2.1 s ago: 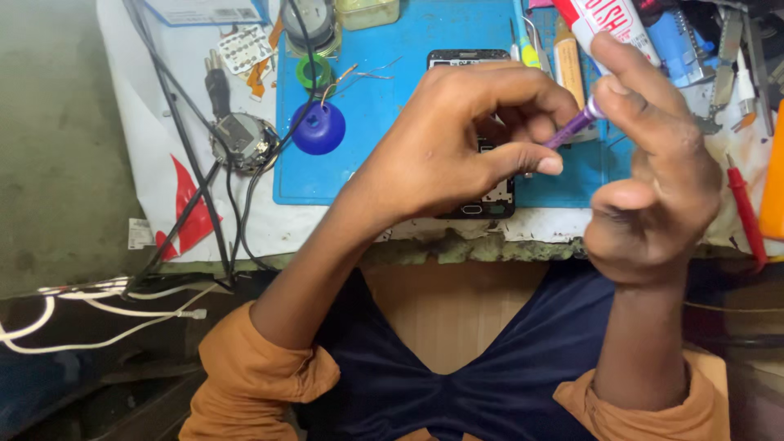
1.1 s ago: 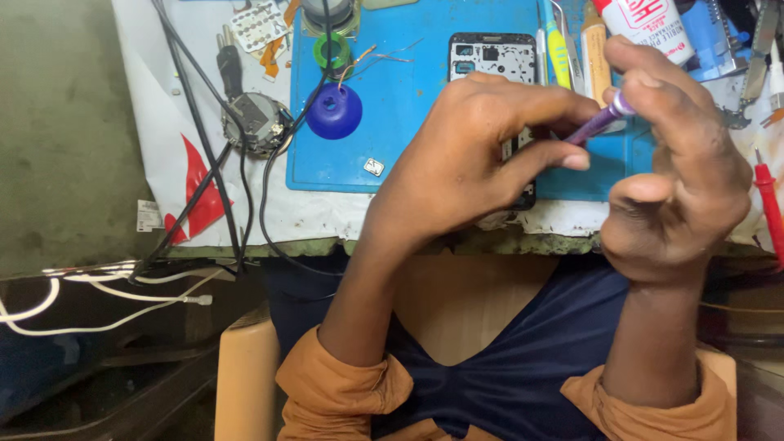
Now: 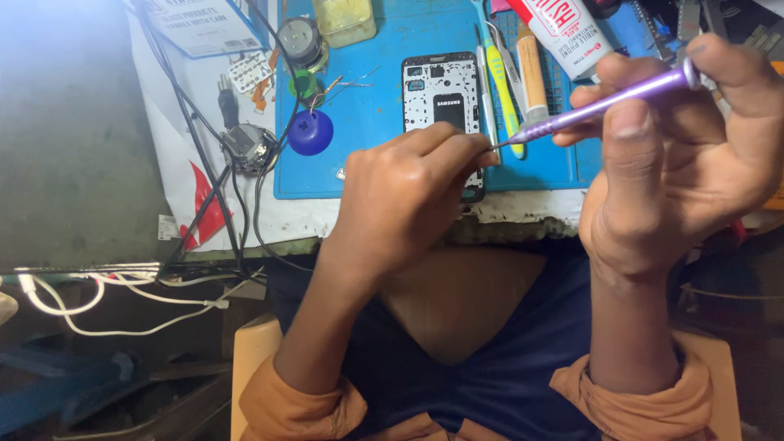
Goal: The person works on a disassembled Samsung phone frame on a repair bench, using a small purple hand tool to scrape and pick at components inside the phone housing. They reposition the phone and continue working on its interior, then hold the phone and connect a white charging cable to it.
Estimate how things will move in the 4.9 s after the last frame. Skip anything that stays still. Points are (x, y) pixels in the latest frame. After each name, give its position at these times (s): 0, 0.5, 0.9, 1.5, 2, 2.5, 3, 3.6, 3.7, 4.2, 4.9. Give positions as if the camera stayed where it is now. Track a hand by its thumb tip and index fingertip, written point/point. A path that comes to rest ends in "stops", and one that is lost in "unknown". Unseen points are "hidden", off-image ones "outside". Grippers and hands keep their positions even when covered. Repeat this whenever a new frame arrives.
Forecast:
purple precision screwdriver: (598, 108) (592, 110) (541, 126) (469, 126) (434, 157) (428, 149) (425, 160) (431, 146) (427, 152) (425, 162) (432, 158)
left hand: (479, 160)/(484, 150) (328, 174)/(341, 149) (348, 175)/(346, 155) (440, 229)/(423, 135) (430, 202)/(431, 134) (416, 155)/(431, 126) (429, 170)/(426, 130) (441, 160)/(432, 119) (435, 168)/(430, 130) (422, 180)/(432, 130) (436, 177)/(434, 132)
right hand: (629, 124)/(693, 76) (648, 124)/(629, 100) (564, 141)/(592, 94) (489, 129)/(507, 88) (450, 170)/(456, 125) (453, 150)/(432, 114) (444, 158)/(420, 130) (460, 142)/(424, 114) (455, 147)/(421, 121) (466, 156)/(424, 136) (459, 151)/(424, 131)

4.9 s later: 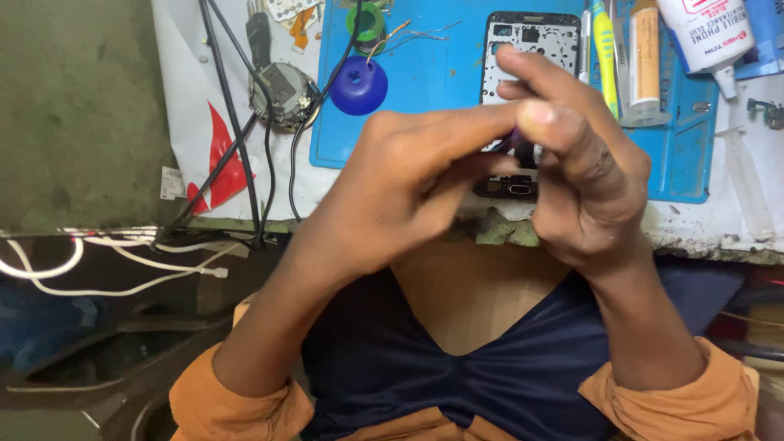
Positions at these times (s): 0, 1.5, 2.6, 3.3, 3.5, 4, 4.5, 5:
purple precision screwdriver: (510, 142) (505, 144) (532, 131) (522, 150) (520, 150) (514, 153) (511, 149) (555, 129)
left hand: (507, 165)/(525, 111) (498, 177)/(503, 135) (463, 171)/(457, 137) (523, 166)/(513, 135) (522, 175)/(513, 135) (505, 170)/(528, 130) (513, 183)/(518, 129) (461, 203)/(450, 145)
right hand: (530, 136)/(524, 110) (534, 137)/(525, 111) (512, 150)/(586, 96) (560, 217)/(557, 121) (558, 214)/(555, 120) (548, 215)/(547, 121) (545, 203)/(546, 115) (528, 148)/(623, 88)

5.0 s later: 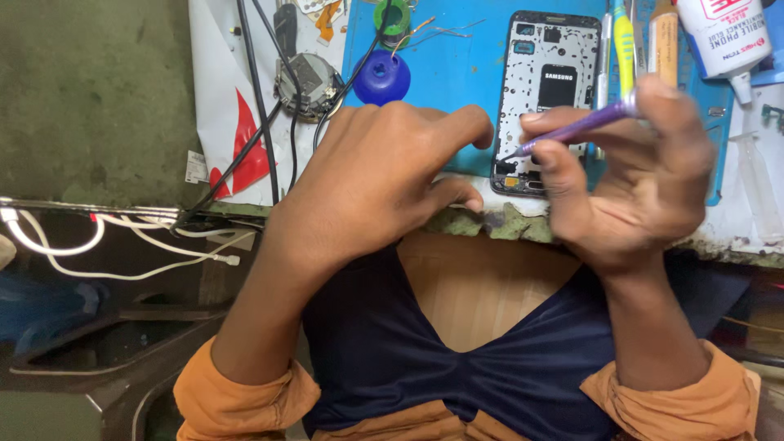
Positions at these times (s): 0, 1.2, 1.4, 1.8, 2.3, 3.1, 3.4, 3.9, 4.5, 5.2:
purple precision screwdriver: (572, 129) (700, 57) (637, 43) (561, 57) (548, 59) (549, 63) (546, 65) (535, 70) (544, 71) (537, 72)
left hand: (474, 199)/(467, 142) (418, 144)/(410, 139) (416, 146)/(406, 137) (484, 110)/(527, 59) (504, 109)/(520, 39) (509, 105)/(532, 30) (511, 105)/(537, 25) (528, 96)/outside (535, 99)/outside (542, 114)/outside
right hand: (543, 147)/(643, 90) (674, 97)/outside (625, 86)/(729, 3) (539, 73)/(619, 4) (531, 73)/(601, 8) (528, 77)/(590, 16) (527, 78)/(587, 17) (585, 66)/(568, 24) (586, 64)/(574, 32) (581, 66)/(570, 23)

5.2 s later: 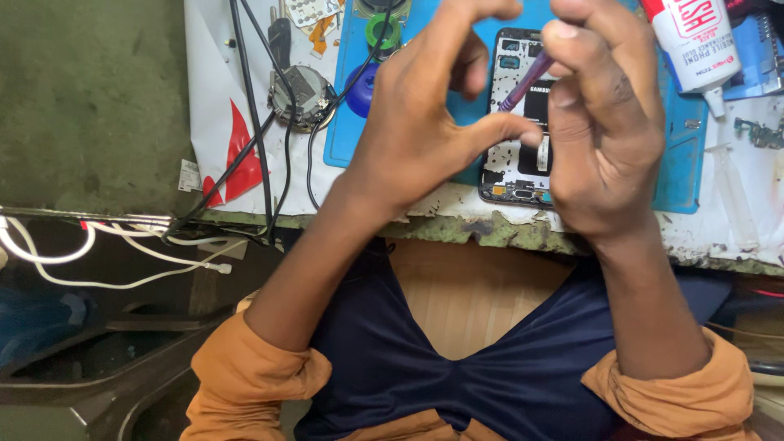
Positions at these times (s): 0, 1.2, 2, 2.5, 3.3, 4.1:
purple precision screwdriver: (523, 86) (524, 90) (545, 80) (555, 81) (556, 41) (542, 32)
left hand: (529, 125)/outside (529, 123)/(525, 60) (472, 120)/(498, 90) (491, 133)/(491, 115) (408, 159)/(403, 147) (540, 66)/outside
right hand: (564, 80)/(552, 40) (560, 85)/(551, 53) (520, 97)/(601, 32) (539, 97)/(636, 34) (538, 55)/outside (548, 63)/(573, 0)

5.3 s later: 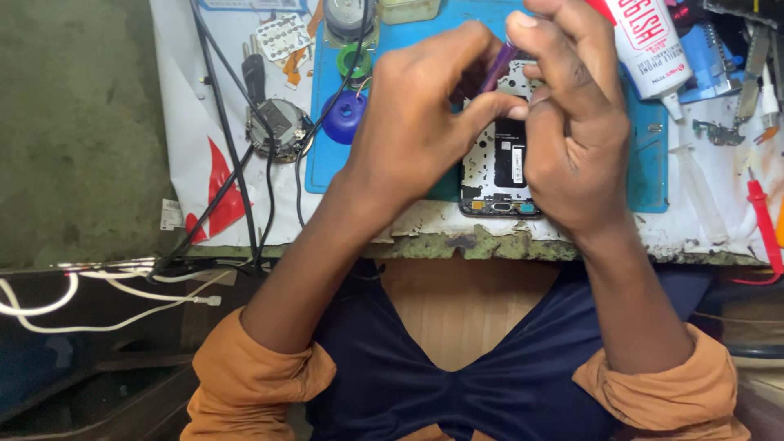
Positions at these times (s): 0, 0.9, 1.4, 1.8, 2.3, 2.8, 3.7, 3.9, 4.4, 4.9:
purple precision screwdriver: (495, 71) (497, 82) (499, 81) (491, 83) (491, 76) (518, 52) (515, 65) (504, 73) (521, 62) (501, 84)
left hand: (521, 101)/(500, 56) (508, 119)/(495, 69) (493, 115)/(485, 74) (501, 115)/(492, 63) (513, 109)/(489, 56) (506, 77)/(461, 69) (496, 82)/(502, 49) (518, 80)/(507, 48) (501, 108)/(515, 43) (506, 117)/(505, 64)
right hand: (546, 88)/(522, 40) (547, 93)/(526, 44) (545, 89)/(532, 41) (545, 94)/(518, 50) (541, 96)/(518, 45) (496, 112)/(561, 19) (498, 107)/(552, 24) (529, 97)/(531, 43) (549, 91)/(551, 30) (538, 87)/(530, 48)

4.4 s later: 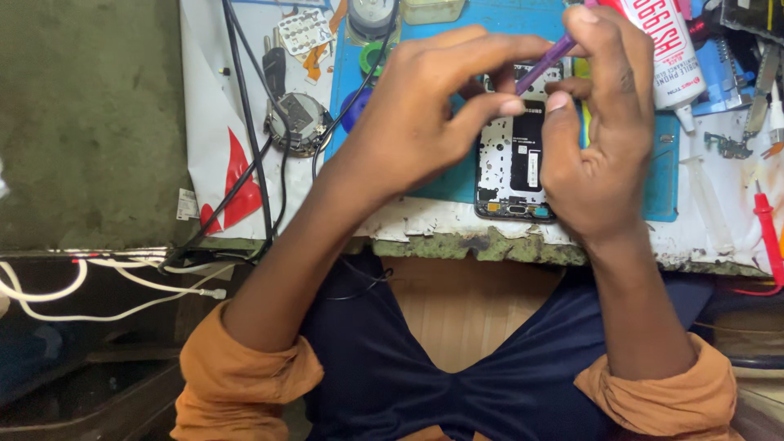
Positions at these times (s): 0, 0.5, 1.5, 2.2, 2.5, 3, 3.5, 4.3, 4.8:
purple precision screwdriver: (539, 69) (519, 89) (585, 77) (624, 82) (621, 90) (608, 99) (608, 99) (599, 104) (598, 106)
left hand: (518, 113)/(536, 49) (523, 122)/(527, 69) (488, 124)/(481, 111) (405, 172)/(405, 158) (402, 176)/(404, 160) (404, 177)/(403, 154) (611, 103)/(628, 73) (585, 147)/(615, 97) (594, 171)/(614, 84)
right hand: (562, 99)/(571, 38) (553, 95)/(550, 55) (551, 112)/(671, 55) (600, 106)/(687, 46) (599, 110)/(688, 47) (590, 115)/(657, 63) (676, 131)/(644, 58) (655, 138)/(644, 58) (648, 137)/(640, 61)

